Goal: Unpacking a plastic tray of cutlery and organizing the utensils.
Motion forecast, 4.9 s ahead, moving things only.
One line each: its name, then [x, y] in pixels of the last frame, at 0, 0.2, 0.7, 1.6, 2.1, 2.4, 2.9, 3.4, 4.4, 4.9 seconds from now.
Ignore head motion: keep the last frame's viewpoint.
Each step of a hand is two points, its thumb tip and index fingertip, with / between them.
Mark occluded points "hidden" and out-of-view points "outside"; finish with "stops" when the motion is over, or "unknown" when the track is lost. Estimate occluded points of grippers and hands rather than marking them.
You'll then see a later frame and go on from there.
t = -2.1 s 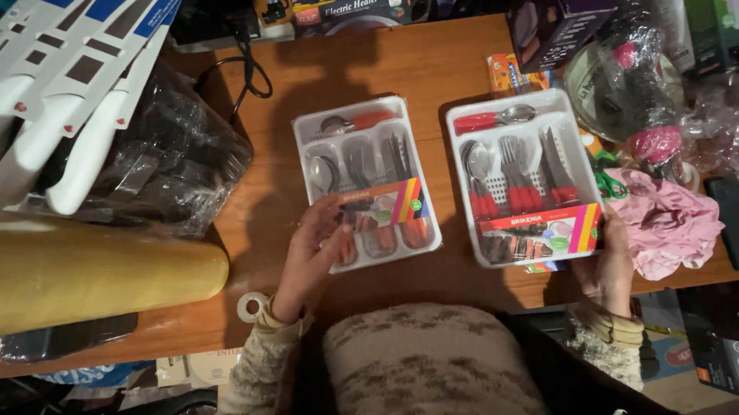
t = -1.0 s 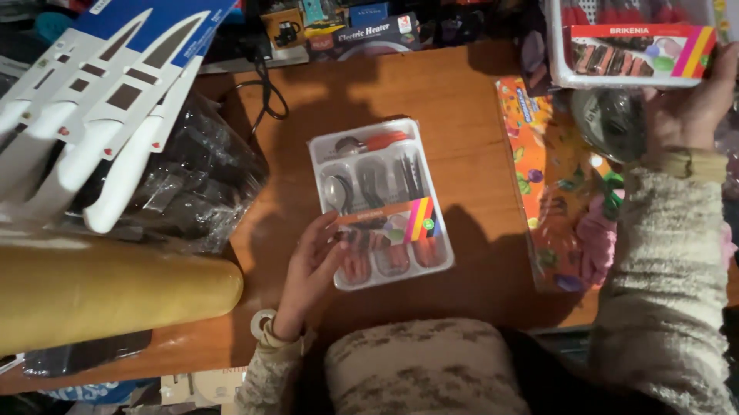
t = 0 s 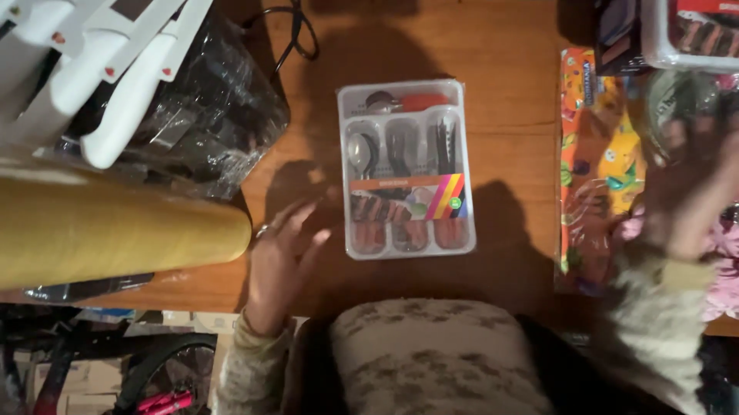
white tray of orange-handled cutlery: [406, 169] [406, 169] [405, 156] [416, 171] [417, 171] [418, 170] [426, 181] stops
left hand: [325, 234]/[311, 204] [301, 261]/[277, 230] [302, 259]/[289, 234] [318, 206]/[320, 200] [323, 201]/[317, 200] [385, 226]/[368, 195] [424, 246]/[403, 186] [440, 224]/[415, 166] [400, 205]/[373, 167] [429, 270]/[450, 227]
right hand: [728, 144]/[716, 121] [526, 227]/[548, 182] [449, 250]/[443, 220] [459, 260]/[463, 228] [469, 248]/[489, 211] [468, 251]/[483, 218] [462, 274]/[474, 261] [445, 218]/[463, 170] [488, 173]/[484, 169] [528, 179]/[541, 166]

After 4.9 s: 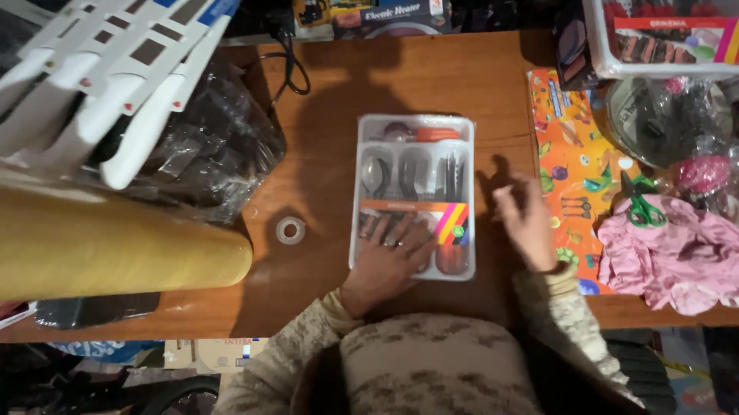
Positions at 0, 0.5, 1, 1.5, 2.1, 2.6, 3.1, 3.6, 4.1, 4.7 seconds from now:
white tray of orange-handled cutlery: [413, 196] [406, 181] [405, 177] [405, 178] [407, 176] [407, 176] [412, 176] [423, 182] [420, 190] [425, 181]
green-handled scissors: [639, 204] [626, 199] [600, 189] [497, 225] [455, 242] [444, 251] [485, 235] [496, 234] [498, 237] [463, 273]
left hand: [419, 281]/[434, 238] [402, 257]/[418, 219] [419, 253]/[439, 237] [428, 276]/[436, 238] [435, 266]/[438, 244] [434, 270]/[438, 250] [406, 257]/[385, 203] [406, 264]/[370, 198] [420, 265]/[430, 244] [402, 268]/[385, 223]
right hand: [502, 190]/[513, 177] [618, 212]/[622, 217] [614, 205]/[608, 200] [505, 230]/[507, 221] [458, 254]/[462, 243] [459, 250]/[455, 241] [483, 229]/[476, 234] [498, 230]/[485, 231] [497, 238]/[481, 234] [471, 246]/[463, 234]

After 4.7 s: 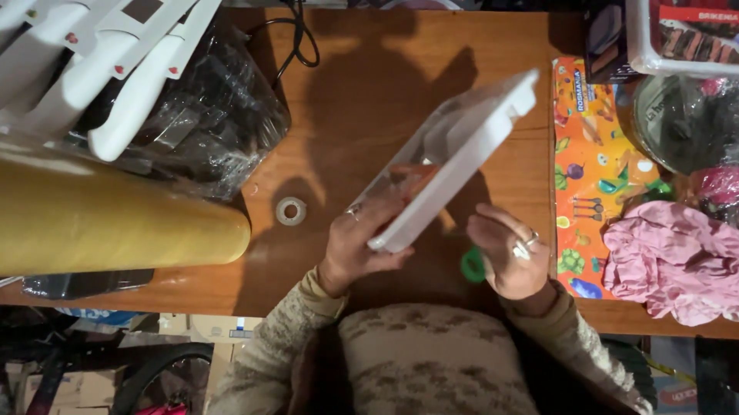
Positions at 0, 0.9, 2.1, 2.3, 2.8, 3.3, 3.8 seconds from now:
white tray of orange-handled cutlery: [445, 161] [460, 170] [448, 185] [446, 183] stops
green-handled scissors: [477, 261] [447, 258] [603, 139] [562, 181] [559, 158] [554, 159] [551, 161]
left hand: [410, 251]/[397, 203] [416, 249]/[413, 206] [378, 258]/[379, 212] [377, 250]/[380, 209] stops
right hand: [485, 233]/[478, 220] [462, 245]/[441, 239] [595, 156]/[598, 142] [575, 169]/[575, 158] [564, 156]/[562, 147] stops

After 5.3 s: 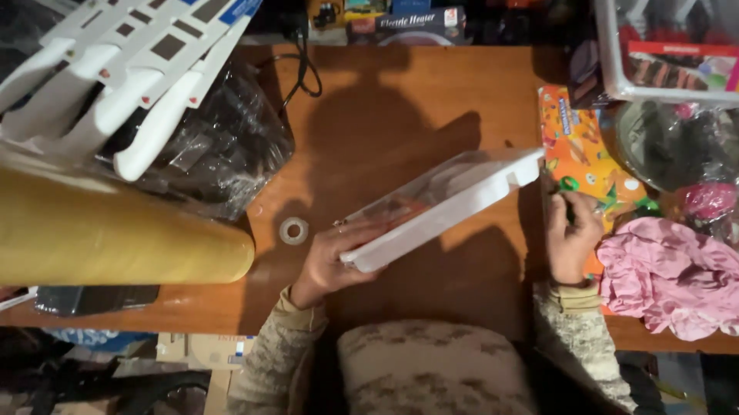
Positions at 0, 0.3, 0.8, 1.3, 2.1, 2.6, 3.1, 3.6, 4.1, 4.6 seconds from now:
white tray of orange-handled cutlery: [441, 207] [443, 207] [438, 189] [429, 191] [416, 179] [422, 176] [419, 174] [417, 174] [408, 168] [407, 167]
green-handled scissors: [565, 188] [532, 198] stops
left hand: [380, 269]/[380, 229] [394, 278]/[398, 238] [409, 259]/[420, 229] [415, 262]/[428, 239] [423, 276]/[430, 230] [390, 257]/[381, 202] [411, 263]/[400, 209] [421, 260]/[416, 199] [427, 252]/[409, 194] [428, 249]/[407, 192]
right hand: [553, 199]/[557, 194] [552, 214]/[540, 188] [506, 224]/[516, 200] [490, 226]/[484, 203] [451, 251]/[447, 256] [457, 243]/[452, 247] [483, 223]/[479, 226] [480, 228]/[479, 228] [473, 232]/[477, 219] [465, 244]/[481, 223]

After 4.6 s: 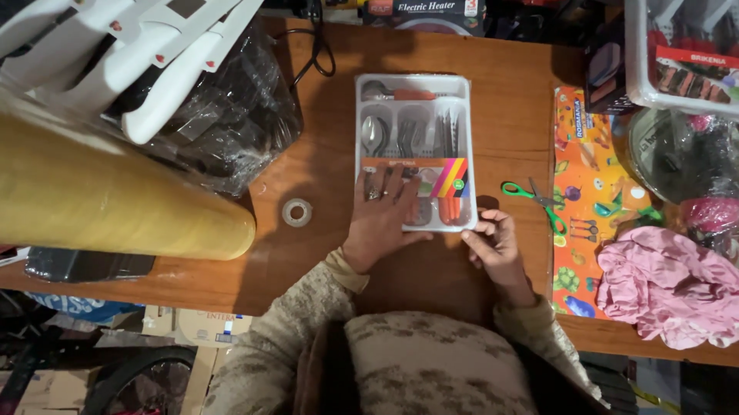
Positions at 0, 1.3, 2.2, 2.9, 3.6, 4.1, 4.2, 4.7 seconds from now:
white tray of orange-handled cutlery: [416, 153] [418, 153] [440, 143] [443, 147] [441, 151] [421, 151] stops
green-handled scissors: [539, 199] [529, 192] [458, 250] [444, 245] [514, 212] [507, 222] stops
left hand: [431, 238]/[414, 179] [391, 249]/[401, 223] [408, 227]/[415, 215] [407, 230]/[410, 218] [402, 234]/[405, 222] [407, 257]/[413, 222] [410, 272]/[422, 216] [429, 298]/[422, 196]
right hand: [466, 236]/[484, 216] [525, 210]/[547, 186] [470, 255]/[462, 247] [461, 252]/[450, 238] [524, 223]/[518, 210] [519, 232]/[512, 217] [523, 232]/[521, 219] [512, 229]/[517, 209]

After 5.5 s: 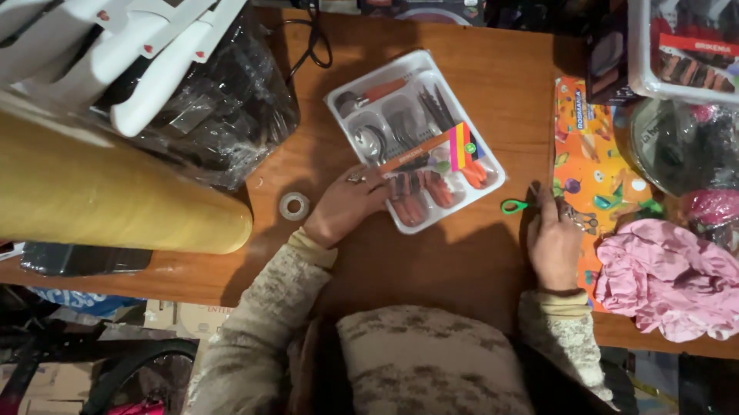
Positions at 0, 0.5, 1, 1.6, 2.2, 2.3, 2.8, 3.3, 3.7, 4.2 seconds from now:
white tray of orange-handled cutlery: [415, 142] [413, 151] [414, 145] [409, 131] [405, 136] [406, 136] [420, 144] [434, 135] [426, 133] [430, 137]
green-handled scissors: [528, 205] [543, 204] [500, 198] [487, 212] [498, 206] [496, 201] [502, 193] [456, 212] [447, 220] [461, 211]
left hand: [384, 206]/[395, 188] [417, 221]/[415, 201] [388, 198]/[383, 185] [410, 187]/[397, 166] [375, 211]/[378, 182] [362, 206]/[365, 186] [380, 220]/[387, 208] [403, 219]/[412, 205] [404, 224]/[406, 206] [385, 214]/[392, 203]
right hand: [539, 215]/[542, 189] [549, 216]/[554, 194] [505, 211]/[503, 195] [495, 224]/[490, 207] [500, 215]/[506, 197] [499, 209]/[504, 191] [502, 203]/[509, 186] [458, 229]/[463, 207] [448, 235]/[451, 209] [462, 225]/[470, 201]

